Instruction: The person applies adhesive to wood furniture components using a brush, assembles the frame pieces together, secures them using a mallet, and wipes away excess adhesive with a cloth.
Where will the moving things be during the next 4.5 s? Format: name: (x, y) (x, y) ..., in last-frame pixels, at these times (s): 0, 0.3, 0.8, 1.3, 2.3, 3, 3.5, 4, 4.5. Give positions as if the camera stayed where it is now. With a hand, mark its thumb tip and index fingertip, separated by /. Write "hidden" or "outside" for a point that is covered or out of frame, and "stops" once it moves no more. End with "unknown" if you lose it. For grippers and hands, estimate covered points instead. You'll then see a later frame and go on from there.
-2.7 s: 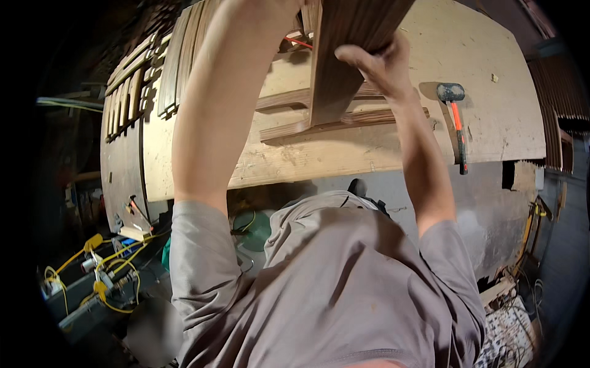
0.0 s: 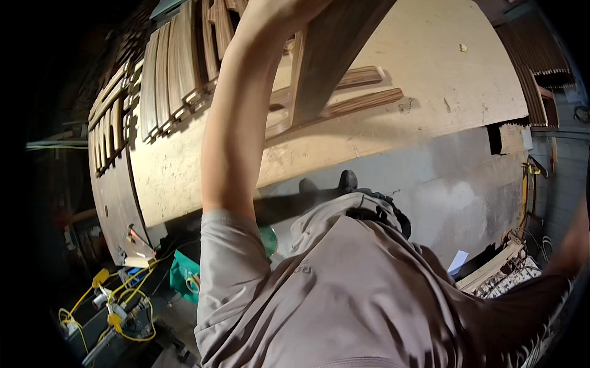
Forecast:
mallet with orange handle: hidden (456, 54) (440, 84) stops
wide wooden rail: (332, 51) (361, 10) outside outside outside hidden hidden hidden hidden
curved wooden leg piece: (346, 80) (346, 80) (347, 66) outside hidden hidden hidden hidden hidden
left hand: outside outside (325, 2)/outside (358, 7)/outside unknown

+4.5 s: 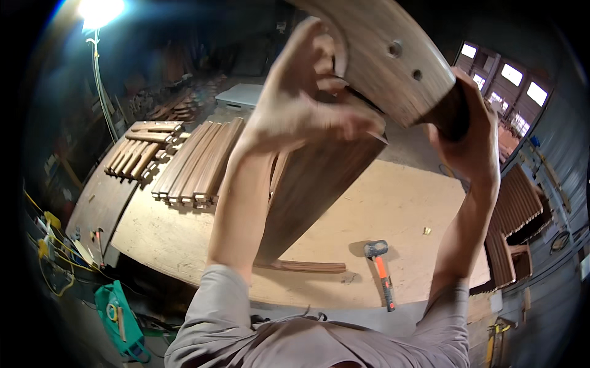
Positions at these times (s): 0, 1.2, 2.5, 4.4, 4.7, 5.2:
mallet with orange handle: (381, 267) (381, 267) (538, 209) (550, 113) (570, 136) (557, 157)
wide wooden rail: (313, 179) (327, 162) stops
curved wooden leg piece: (392, 55) (376, 59) (370, 59) (361, 60) (372, 67) (380, 72)
left hand: (354, 100)/(338, 21) outside outside (284, 4)/outside (300, 5)/outside (296, 13)/outside
right hand: (437, 119)/(446, 70) (453, 158)/(478, 144) (529, 211)/(525, 221) (529, 81)/(533, 73) (531, 80)/(536, 76) (524, 107)/(528, 108)

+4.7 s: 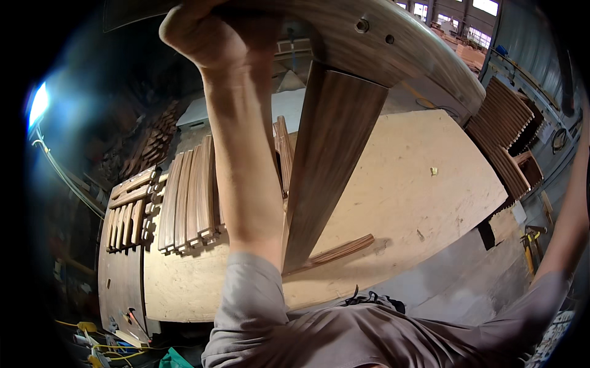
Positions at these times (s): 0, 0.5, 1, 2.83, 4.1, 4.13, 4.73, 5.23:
mallet with orange handle: hidden (553, 82) hidden (467, 237) stops
wide wooden rail: (327, 156) (327, 156) (347, 161) (292, 315) (561, 268) stops
curved wooden leg piece: (325, 256) (325, 256) (325, 256) (355, 240) (442, 274) stops
curved wooden leg piece: (360, 35) (369, 39) (458, 104) (212, 304) hidden hidden hidden hidden
left hand: outside outside (341, 201)/(326, 162) (284, 330)/(282, 328) (559, 282)/(564, 269) (564, 280)/(570, 268) unknown
right hand: (509, 6)/(511, 2) (509, 35)/(512, 35) unknown

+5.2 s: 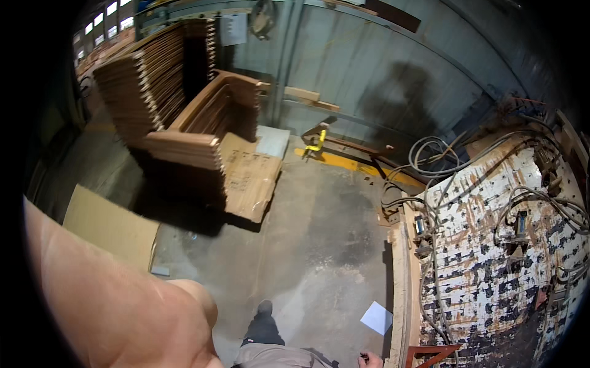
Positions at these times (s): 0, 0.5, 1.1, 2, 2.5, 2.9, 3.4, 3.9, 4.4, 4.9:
left hand: (214, 328)/(128, 298) (473, 122)/(475, 95) (498, 117)/(503, 111) unknown
right hand: (359, 360)/(361, 355) (381, 303)/(381, 302) (413, 284)/(412, 288) (382, 254)/(379, 259) (348, 255)/(343, 259) (343, 267)/(339, 270) (347, 307)/(344, 308) (281, 340)/(281, 339) outside outside

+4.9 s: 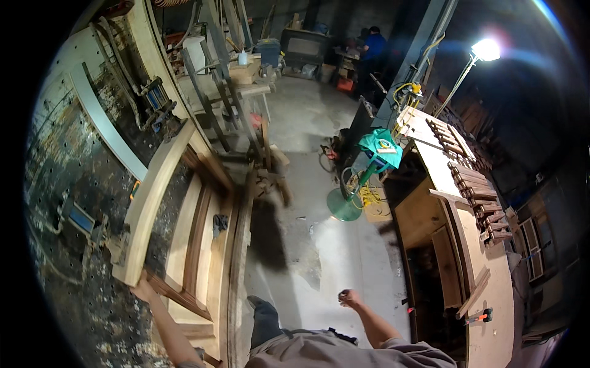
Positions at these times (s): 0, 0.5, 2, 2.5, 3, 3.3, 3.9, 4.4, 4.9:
assembled H-shaped wooden frame: (196, 235) (198, 229) (218, 269) (269, 363) outside hidden hidden hidden hidden
left hand: (146, 266)/(135, 275) (156, 266)/(152, 268) (346, 309)/(346, 311) (352, 367)/outside (398, 357)/(397, 356) outside outside unknown
right hand: (341, 297)/(341, 298) (328, 256)/(330, 259) (233, 224)/(219, 233) (271, 333)/(268, 339) outside unknown

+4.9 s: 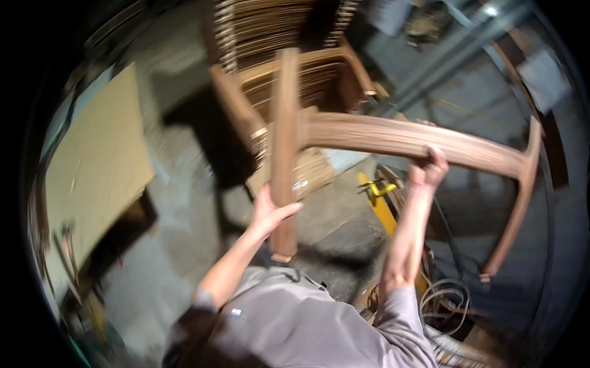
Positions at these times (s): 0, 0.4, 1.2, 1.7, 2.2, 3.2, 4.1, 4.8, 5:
assembled H-shaped wooden frame: (415, 143) (340, 100) (291, 68) (283, 60) (281, 60) (226, 112) hidden hidden hidden
left hand: (297, 207)/(280, 182) (245, 184)/(230, 171) (245, 125)/(231, 124) (247, 134)/(229, 140) (245, 125)/(228, 131) (259, 320)/(255, 318) (222, 345)/(221, 344) (119, 355)/(120, 356) (87, 321)/(91, 323)
right hand: (430, 147)/(429, 124) (347, 99)/(345, 100) (298, 66)/(297, 68) (354, 81)/(365, 72) (356, 87)/(366, 78) (235, 225)/(231, 220) (107, 305)/(105, 302) (71, 266)/(74, 257) (73, 268)/(76, 260)

